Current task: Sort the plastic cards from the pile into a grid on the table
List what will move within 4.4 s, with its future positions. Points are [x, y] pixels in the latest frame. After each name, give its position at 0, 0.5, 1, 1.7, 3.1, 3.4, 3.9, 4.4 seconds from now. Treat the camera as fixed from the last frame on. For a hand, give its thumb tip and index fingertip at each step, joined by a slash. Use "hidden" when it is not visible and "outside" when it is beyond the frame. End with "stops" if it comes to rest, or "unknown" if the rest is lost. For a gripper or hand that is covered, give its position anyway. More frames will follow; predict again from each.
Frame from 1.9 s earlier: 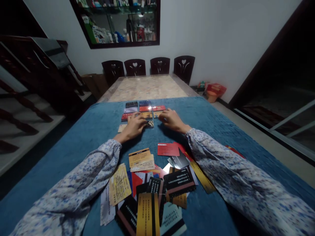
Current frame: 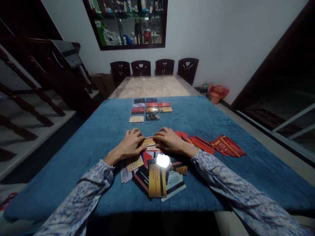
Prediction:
orange-yellow card with black stripe: [150, 141] [150, 141] [151, 138] [151, 135] [153, 132] [152, 131] [153, 134] [153, 133]
left hand: [147, 147]/[145, 144] [146, 145]/[146, 145] [144, 139]/[148, 140] [144, 136]/[147, 137] [146, 135]/[148, 133] [145, 134]/[148, 131] stops
right hand: [156, 147]/[153, 141] [155, 143]/[154, 142] [158, 137]/[154, 137] [158, 135]/[154, 133] [157, 135]/[156, 135] [159, 132]/[156, 132] [158, 132]/[156, 133] [160, 133]/[155, 130]

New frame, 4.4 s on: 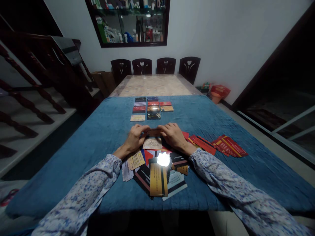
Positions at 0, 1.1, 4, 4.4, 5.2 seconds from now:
orange-yellow card with black stripe: [154, 132] [158, 125] [167, 108] stops
left hand: [145, 134]/[149, 129] [148, 131]/[154, 120] unknown
right hand: [161, 133]/[156, 129] [164, 129]/[161, 120] [172, 112]/[169, 110] [172, 112]/[169, 110] [173, 112]/[170, 107]

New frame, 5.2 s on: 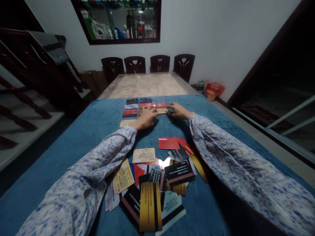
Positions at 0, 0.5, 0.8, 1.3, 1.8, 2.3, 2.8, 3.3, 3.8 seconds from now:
gold card with black stripe: [151, 206] [151, 206] [151, 206] [151, 206] [151, 206] [151, 206] [149, 205] [150, 191] [151, 179]
pile of assorted plastic cards: [157, 176] [157, 176] [157, 176] [157, 176] [157, 176] [157, 177] [156, 182] [157, 175] [159, 171]
left hand: [155, 119]/[159, 117] [156, 129]/[158, 131] [155, 135]/[156, 137] [152, 151]/[152, 149] [146, 162]/[150, 162] [147, 182]/[154, 179] [141, 220]/[160, 211] [137, 222]/[163, 223] [147, 204]/[161, 207]
right hand: [169, 115]/[165, 109] [166, 121]/[162, 118] [166, 129]/[162, 127] [167, 146]/[169, 148] [171, 163]/[171, 163] [172, 196]/[166, 180] [172, 225]/[161, 196] [170, 212]/[160, 198] [171, 200]/[162, 190]

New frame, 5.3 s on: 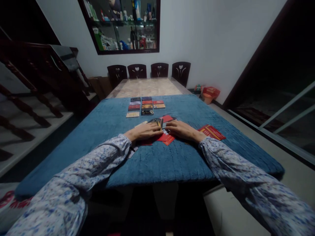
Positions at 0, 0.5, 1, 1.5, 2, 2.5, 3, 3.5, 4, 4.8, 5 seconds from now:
pile of assorted plastic cards: [159, 130] [153, 133] [154, 131] [152, 129] [154, 127] [162, 128] [156, 126] stops
bunch of red cards with gold print: [212, 132] [212, 132] [212, 132] [212, 132] [212, 132] [212, 132] [210, 132] [205, 130] [191, 123] [183, 119] [182, 119]
left hand: [157, 134]/[163, 134] [133, 156]/[143, 150] [125, 153]/[136, 145] [137, 141]/[145, 136] [150, 134]/[152, 130] [165, 135]/[168, 129] [192, 147]/[200, 143] [191, 141]/[195, 139] [184, 132]/[186, 130] [175, 127]/[177, 125] [174, 127]/[175, 127]
right hand: [169, 132]/[164, 130] [159, 149]/[153, 138] [140, 155]/[134, 147] [147, 144]/[146, 138] [153, 139]/[152, 134] [176, 137]/[172, 129] [207, 141]/[204, 126] [204, 138]/[200, 126] [189, 130]/[187, 122] [182, 125]/[178, 119] [181, 125]/[179, 119]

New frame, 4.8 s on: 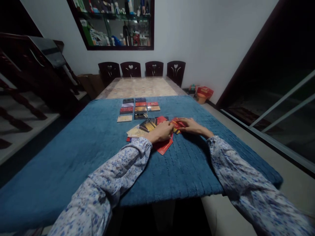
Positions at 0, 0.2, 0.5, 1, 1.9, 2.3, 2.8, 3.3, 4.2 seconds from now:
gold card with black stripe: [150, 126] [150, 126] [150, 126] [155, 131] [154, 131] [155, 132] [154, 132] [153, 134] [155, 128]
pile of assorted plastic cards: [150, 130] [150, 130] [152, 132] [155, 138] stops
left hand: [171, 132]/[172, 130] [170, 132]/[170, 132] [165, 133]/[168, 133] [149, 128]/[153, 128] [149, 134]/[152, 132] [149, 133]/[153, 129] [149, 134]/[153, 130] [149, 135]/[153, 132] [147, 129]/[150, 130]
right hand: [177, 129]/[174, 122] [177, 129]/[175, 122] [174, 127]/[173, 122] [160, 130]/[157, 125] [163, 151]/[153, 132] [168, 142]/[157, 131] [155, 139]/[153, 130] [158, 138]/[157, 135] [164, 127]/[161, 129]

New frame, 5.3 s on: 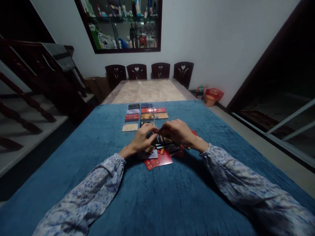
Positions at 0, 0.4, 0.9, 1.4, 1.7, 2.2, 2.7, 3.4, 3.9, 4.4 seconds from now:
gold card with black stripe: [161, 132] [157, 131] [159, 135] [158, 134] [158, 133] [153, 125] [148, 116] stops
left hand: [155, 135]/[158, 132] [152, 135]/[155, 133] [150, 138]/[156, 134] [150, 138]/[155, 132] [150, 138]/[154, 129] [146, 132]/[150, 122] [142, 121]/[144, 118] stops
right hand: [162, 131]/[162, 131] [157, 135]/[156, 132] [166, 137]/[161, 132] [166, 138]/[161, 130] [166, 135]/[162, 130] [160, 129]/[156, 121] [154, 120]/[153, 117] stops

